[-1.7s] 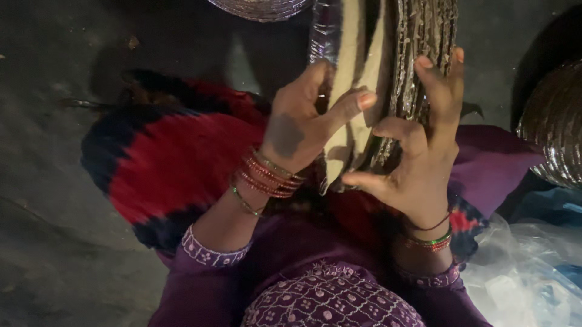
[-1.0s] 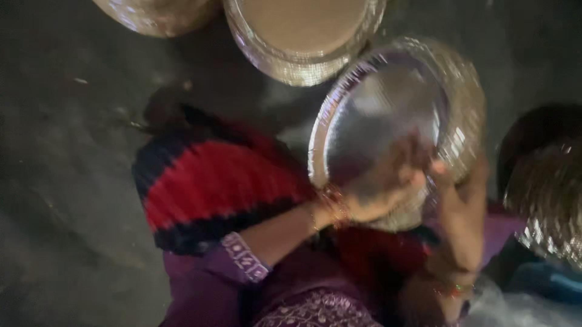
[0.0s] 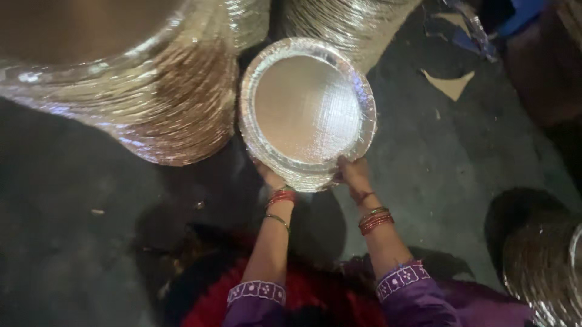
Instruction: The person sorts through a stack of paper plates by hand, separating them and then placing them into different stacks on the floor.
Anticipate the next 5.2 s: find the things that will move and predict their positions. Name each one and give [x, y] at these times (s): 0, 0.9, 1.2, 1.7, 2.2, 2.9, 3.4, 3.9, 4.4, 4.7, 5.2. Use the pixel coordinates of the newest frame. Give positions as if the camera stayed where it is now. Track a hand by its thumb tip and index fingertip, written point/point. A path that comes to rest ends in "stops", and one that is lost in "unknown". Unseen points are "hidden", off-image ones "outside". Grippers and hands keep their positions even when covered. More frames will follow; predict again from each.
bunch of silver paper plates: [307, 107] [363, 132] [363, 132] [363, 132] [363, 132] [363, 132] hidden hidden hidden hidden hidden
bunch of silver paper plates: [576, 263] outside outside [479, 273] [449, 252] [465, 222] [460, 235] [463, 241] [469, 245] [468, 245] [473, 248]
left hand: [296, 159]/[290, 148] [265, 164]/[254, 140] [305, 182]/[293, 150] [494, 307]/[459, 223] [438, 270]/[418, 217] [439, 273]/[423, 214] [431, 273]/[417, 219] [436, 279]/[422, 222] [435, 274]/[419, 219] [434, 273]/[421, 221] [432, 269]/[419, 221]
right hand: [339, 156]/[337, 157] outside outside [468, 320]/[516, 303] [453, 266]/[461, 242] [453, 263]/[480, 235] [457, 260]/[445, 257] [462, 264]/[450, 259] [476, 264]/[490, 267] [462, 261]/[454, 264] [476, 270]/[481, 271]

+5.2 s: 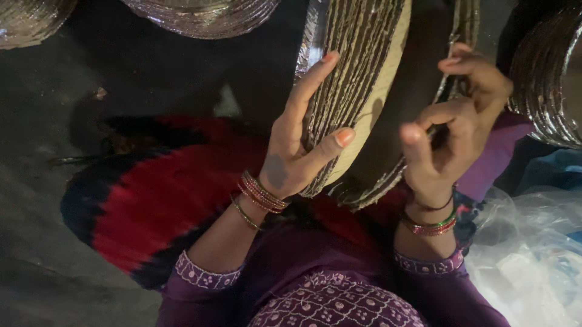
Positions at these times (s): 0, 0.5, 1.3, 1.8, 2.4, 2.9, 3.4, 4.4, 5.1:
bunch of silver paper plates: [384, 86] [377, 88] [374, 89] [369, 88] [369, 89] [373, 90] stops
left hand: [349, 137]/[325, 71] [345, 134]/[323, 72] [341, 130]/[322, 71] [340, 130]/[328, 77] [342, 130]/[335, 77] [346, 129]/[352, 100] [375, 152]/[358, 140] [363, 129]/[326, 132] [346, 131]/[352, 126]
right hand: [409, 121]/[419, 120] [397, 118]/[391, 107] [388, 127]/[393, 130] [386, 124]/[357, 102] [379, 123]/[381, 110] [384, 121]/[389, 110] [389, 125]/[393, 123] [386, 133]/[359, 120] [389, 139]/[377, 122]

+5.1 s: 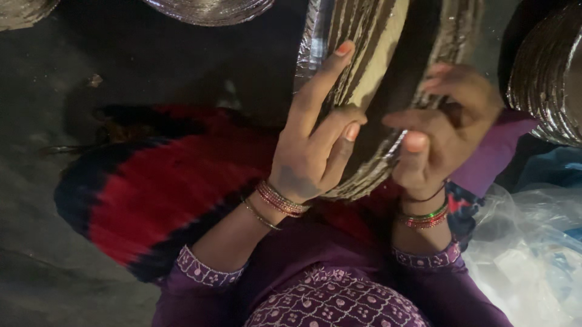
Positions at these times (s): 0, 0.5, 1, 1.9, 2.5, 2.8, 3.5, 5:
left hand: [355, 124]/[360, 119] [367, 121]/[346, 75] [384, 153]/[373, 84] [352, 123]/[352, 79] [352, 116]/[336, 63] [333, 106]/[345, 76] [355, 125]/[332, 124] [343, 125]/[316, 61]
right hand: [399, 133]/[386, 117] [395, 128]/[382, 89] [396, 119]/[399, 117] [402, 126]/[375, 86] [415, 128]/[381, 86] [418, 131]/[382, 88] [408, 126]/[375, 86] [394, 119]/[404, 60]

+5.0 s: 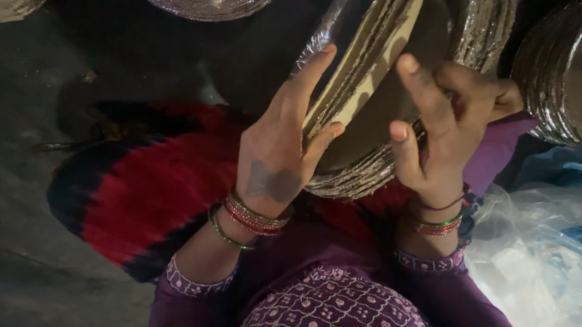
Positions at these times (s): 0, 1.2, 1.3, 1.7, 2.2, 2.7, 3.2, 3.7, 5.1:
bunch of silver paper plates: [400, 80] [403, 85] [405, 87] [413, 88] [416, 88] [374, 91] outside outside outside
bunch of silver paper plates: hidden hidden hidden hidden hidden [564, 75] [564, 75] outside outside
left hand: [343, 125]/[319, 59] [350, 114]/[353, 71] [347, 108]/[352, 71] [354, 118]/[357, 96] [354, 123]/[365, 93] [364, 165]/[342, 122] outside outside [307, 76]/[311, 32]
right hand: [396, 120]/[407, 61] [390, 123]/[378, 94] [389, 118]/[384, 104] [385, 125]/[397, 125] [393, 131]/[394, 127] [508, 97]/[502, 60] outside [564, 99]/[533, 77] [531, 84]/outside

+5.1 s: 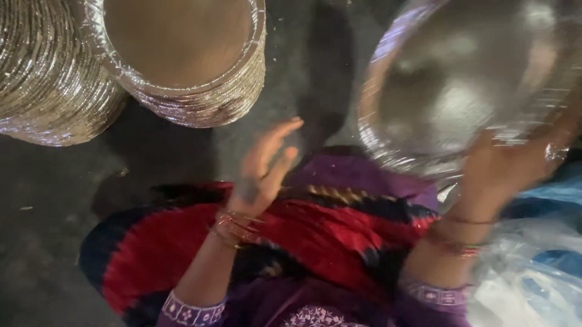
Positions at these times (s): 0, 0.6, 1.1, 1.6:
bunch of silver paper plates: [473, 77] [295, 146] [323, 138] [337, 138]
left hand: [290, 151]/[291, 125] [299, 180]/[279, 127] [327, 195]/[318, 137] [323, 193]/[318, 137]
right hand: [454, 141]/[525, 116] [322, 204]/[314, 158] [332, 161]/[336, 135] [369, 159]/[379, 154]

